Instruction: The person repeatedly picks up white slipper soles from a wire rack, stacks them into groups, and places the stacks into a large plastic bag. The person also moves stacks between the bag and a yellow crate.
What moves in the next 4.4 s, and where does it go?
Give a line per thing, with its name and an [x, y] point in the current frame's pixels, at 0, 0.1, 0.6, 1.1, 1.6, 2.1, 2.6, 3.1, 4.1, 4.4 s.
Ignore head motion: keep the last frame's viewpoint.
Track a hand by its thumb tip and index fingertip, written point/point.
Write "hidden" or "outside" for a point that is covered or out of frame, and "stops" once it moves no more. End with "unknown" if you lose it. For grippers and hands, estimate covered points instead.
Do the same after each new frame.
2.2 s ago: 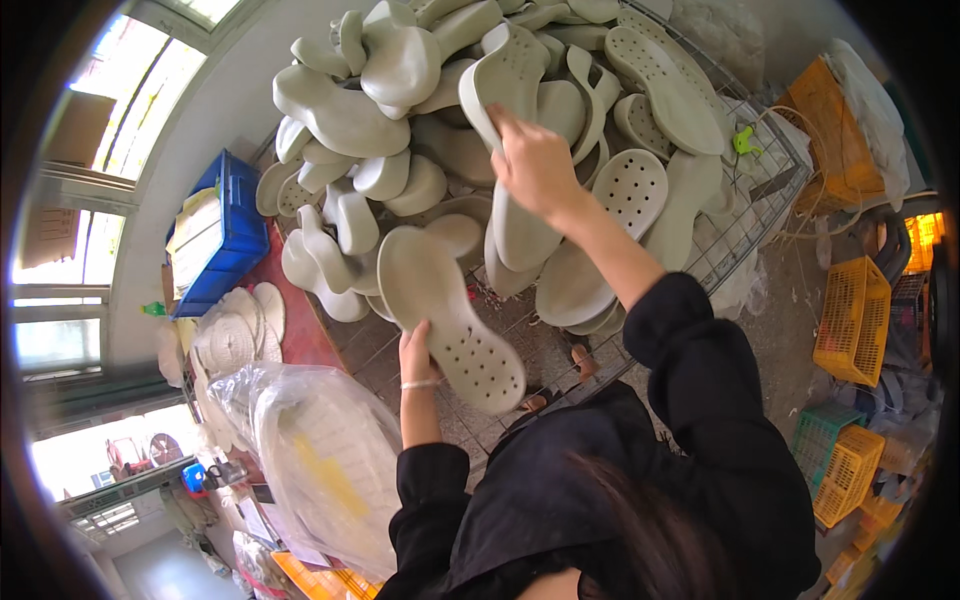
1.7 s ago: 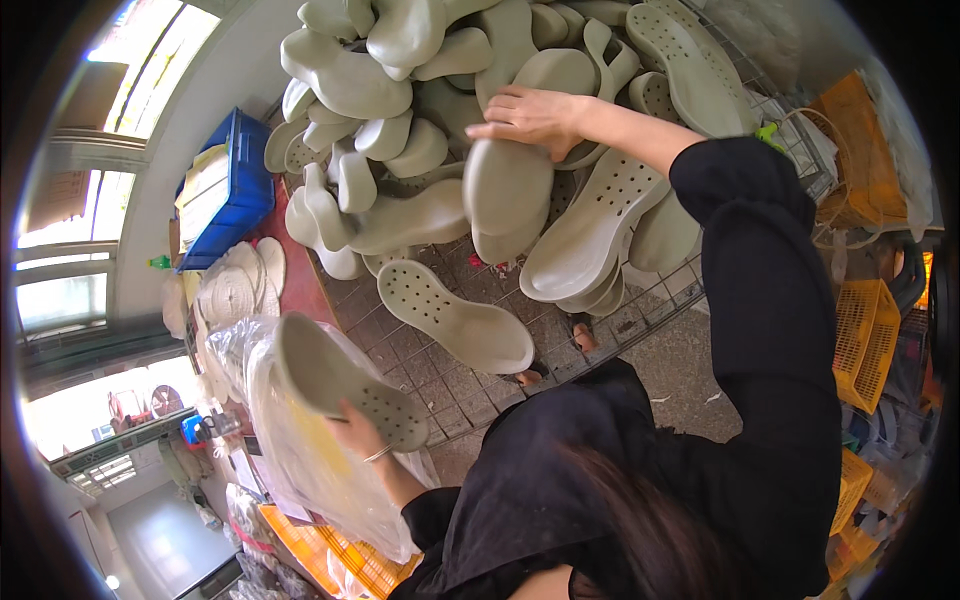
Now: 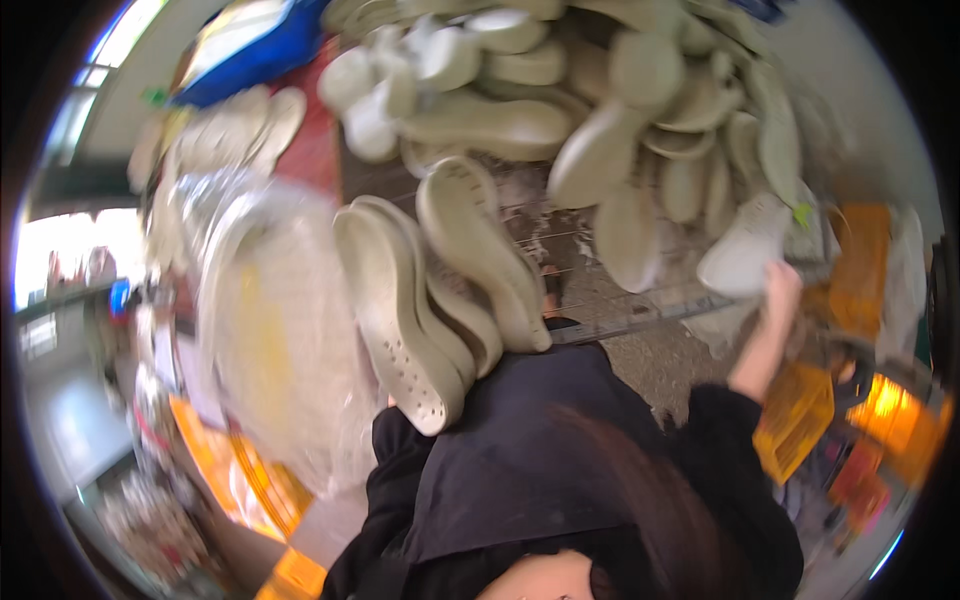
stack of white slipper soles: [413, 307] [372, 331] [321, 329] [343, 314] [351, 317] [291, 301] [701, 488] [704, 565] [690, 598] [710, 589]
left hand: [387, 323]/[410, 307] [342, 340]/[358, 322] [324, 351]/[300, 339] [318, 339]/[309, 329] [333, 325]/[315, 318] [277, 330]/[256, 313] [678, 506]/[687, 455] [707, 565]/[713, 550] [703, 596]/[695, 594] [720, 587]/[715, 583]
right hand: [734, 247]/[738, 246] [725, 266]/[724, 225] [339, 321]/[339, 286] [332, 346]/[311, 267] [365, 318]/[357, 263] [329, 331]/[330, 278] [664, 524]/[693, 514] [694, 573]/[701, 571] outside outside

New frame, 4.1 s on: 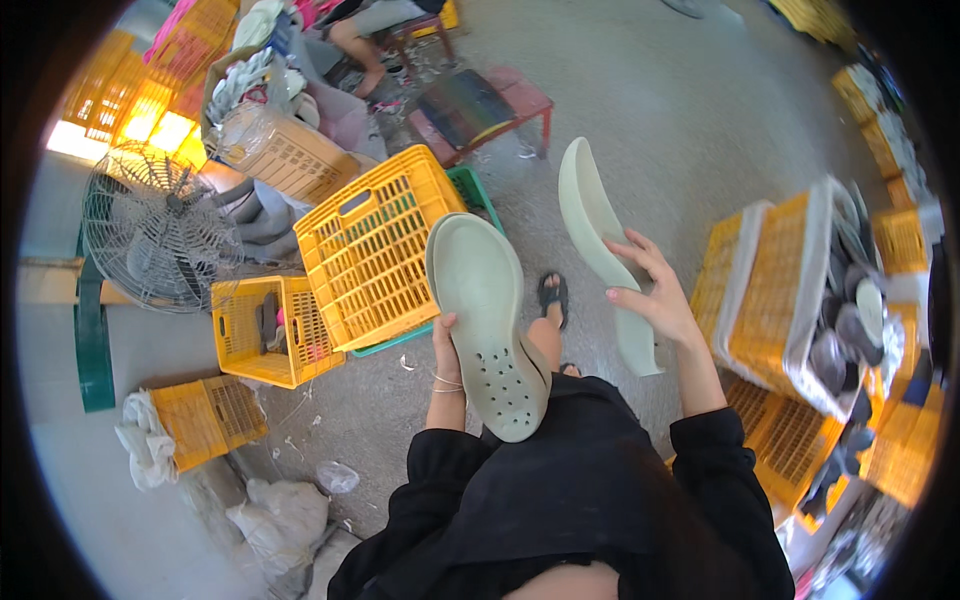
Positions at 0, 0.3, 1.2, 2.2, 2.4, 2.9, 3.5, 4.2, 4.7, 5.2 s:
stack of white slipper soles: [487, 322] [442, 223] [421, 164] [402, 122] [391, 89] [385, 78] [429, 156] [424, 154] [391, 118] [395, 83]
left hand: [447, 314]/[473, 301] [405, 226]/[428, 217] [395, 171]/[415, 176] [385, 122]/[402, 135] [376, 91]/[389, 100] [390, 78]/[384, 100] [420, 164]/[428, 169] [415, 161]/[422, 165] [377, 126]/[388, 131] [382, 94]/[393, 97]
right hand: [611, 300]/[610, 247] [520, 132]/[510, 114] [334, 106]/[335, 113] [368, 72]/[360, 81] [392, 64]/[377, 64] [412, 63]/[393, 61] [343, 93]/[336, 102] [336, 92]/[336, 102] [383, 45]/[383, 62] [396, 62]/[394, 69]

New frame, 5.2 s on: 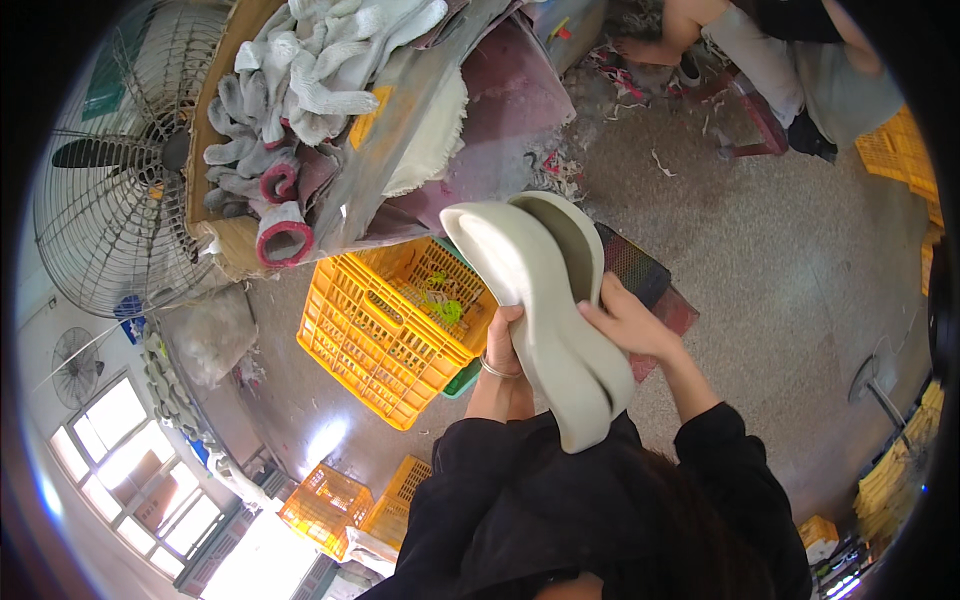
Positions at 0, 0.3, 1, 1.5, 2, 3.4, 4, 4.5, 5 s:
stack of white slipper soles: [543, 315] [559, 263] [478, 357] [477, 364] [461, 373] [293, 493] [262, 496] [243, 482] [230, 466]
left hand: [518, 303]/[538, 287] [551, 289]/[526, 271] [478, 362]/[460, 371] [475, 370]/[459, 379] [459, 382]/[443, 380] [305, 502]/[307, 481] [265, 506]/[265, 495] [242, 490]/[251, 488] [242, 470]/[244, 473]
right hand: [582, 307]/[590, 271] [559, 349]/[583, 272] [539, 138]/[525, 114] [541, 137]/[530, 123] [604, 224]/[580, 181] [292, 499]/[296, 492] [244, 467]/[247, 462] [231, 464]/[227, 456] [237, 473]/[226, 469]

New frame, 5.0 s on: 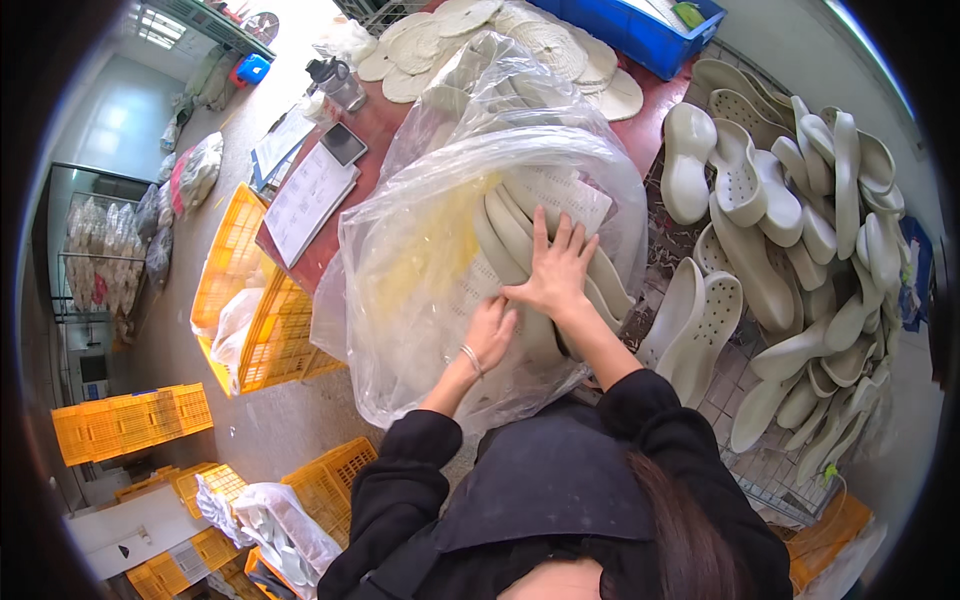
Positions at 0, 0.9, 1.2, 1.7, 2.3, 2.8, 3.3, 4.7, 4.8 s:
stack of white slipper soles: [552, 270] [479, 189] stops
stack of white slipper soles: hidden hidden [657, 330] [626, 350] [613, 329] [522, 339] [548, 286] [462, 243] [462, 243]
stack of white slipper soles: hidden hidden hidden hidden hidden hidden hidden [663, 232] [636, 264]
white slipper sole: hidden hidden hidden hidden [737, 198] [721, 218] stops
left hand: [509, 312]/[490, 282] [539, 315]/[553, 277] [657, 336]/[649, 334] [614, 339]/[617, 345] [587, 315]/[613, 330] [471, 323]/[488, 306] [464, 312]/[425, 295] [615, 213]/[645, 229] [634, 239]/[650, 246]
right hand: [510, 288]/[548, 206] [654, 297]/[687, 271] [711, 347]/[723, 336] [747, 288]/[756, 249] [763, 221]/[762, 220] [609, 290]/[581, 264] [586, 371]/[616, 304] [704, 247]/[708, 231] [753, 245]/[767, 261]

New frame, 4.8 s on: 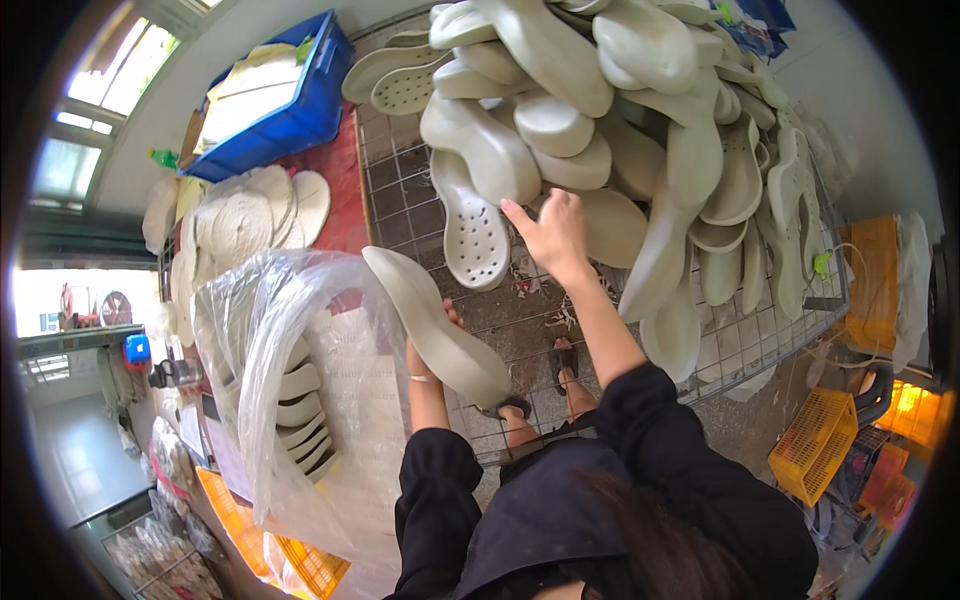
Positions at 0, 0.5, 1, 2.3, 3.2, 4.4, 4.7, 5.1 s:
stack of white slipper soles: [435, 327] [493, 325] [535, 340] [516, 387] [451, 410] [479, 396] [485, 395] [466, 407]
white slipper sole: hidden hidden hidden hidden hidden [671, 328] [833, 325] [828, 327]
white slipper sole: hidden [660, 253] [642, 320] stops
left hand: [411, 314]/[436, 296] [489, 339]/[462, 320] [519, 351]/[514, 337] [458, 379]/[485, 352] [467, 430]/[434, 419] [458, 405]/[411, 384] [468, 361]/[382, 386] [435, 407]/[383, 405]
right hand: [506, 206]/[545, 194] [635, 252]/[674, 215] [685, 144]/[723, 147] [597, 120]/[608, 62] [441, 425]/[452, 341] [696, 369]/[688, 337] [815, 314]/[825, 312] [849, 204]/[849, 197]

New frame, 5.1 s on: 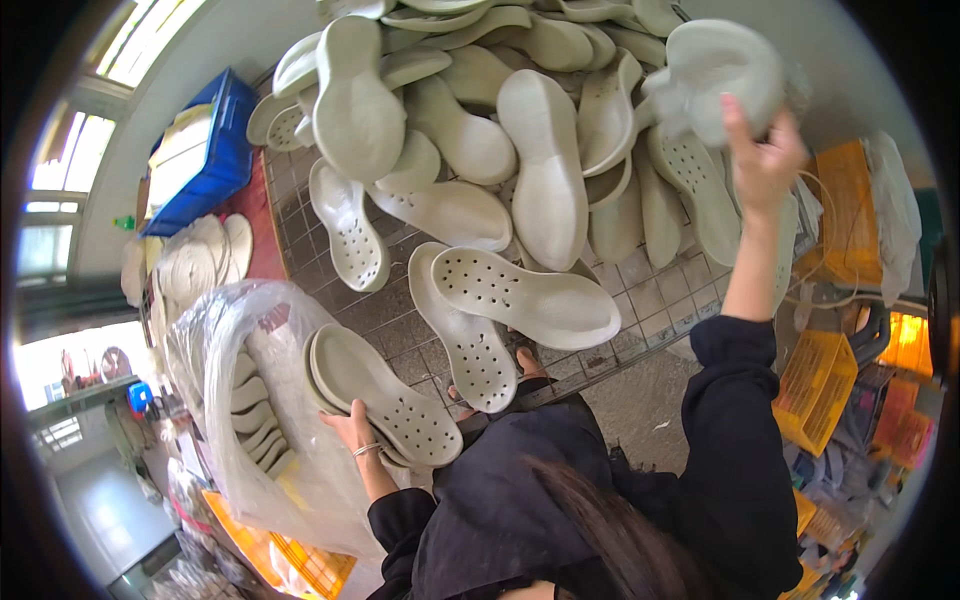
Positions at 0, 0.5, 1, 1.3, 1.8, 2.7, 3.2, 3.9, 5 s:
stack of white slipper soles: [381, 397] [363, 419] [371, 417] [323, 481] [315, 448] [280, 471] stops
stack of white slipper soles: hidden hidden hidden hidden hidden [422, 361] [402, 396] [430, 345] [385, 383]
large clear plastic bag: [270, 412] [270, 412] [270, 412] [288, 435] [262, 470] [267, 406] stops
white slipper sole: [348, 225] [348, 225] [348, 225] [348, 225] [348, 225] [428, 357] hidden hidden hidden
white slipper sole: [525, 297] [525, 297] [525, 297] [525, 297] [525, 297] [510, 285] [397, 401] hidden hidden
left hand: [355, 400]/[319, 404] [365, 417]/[332, 415] [400, 456]/[372, 434] [292, 516]/[270, 527] [268, 519]/[248, 506] [407, 357]/[422, 353] [357, 388]/[392, 372] [435, 372]/[376, 361] [383, 508]/[394, 496]
right hand: [728, 106]/[734, 99] [350, 412]/[339, 381] [361, 430]/[333, 367] [308, 477]/[286, 432] [289, 485]/[271, 471] [505, 316]/[493, 260] [491, 320]/[511, 266] [481, 347]/[470, 320] [447, 417]/[431, 347]

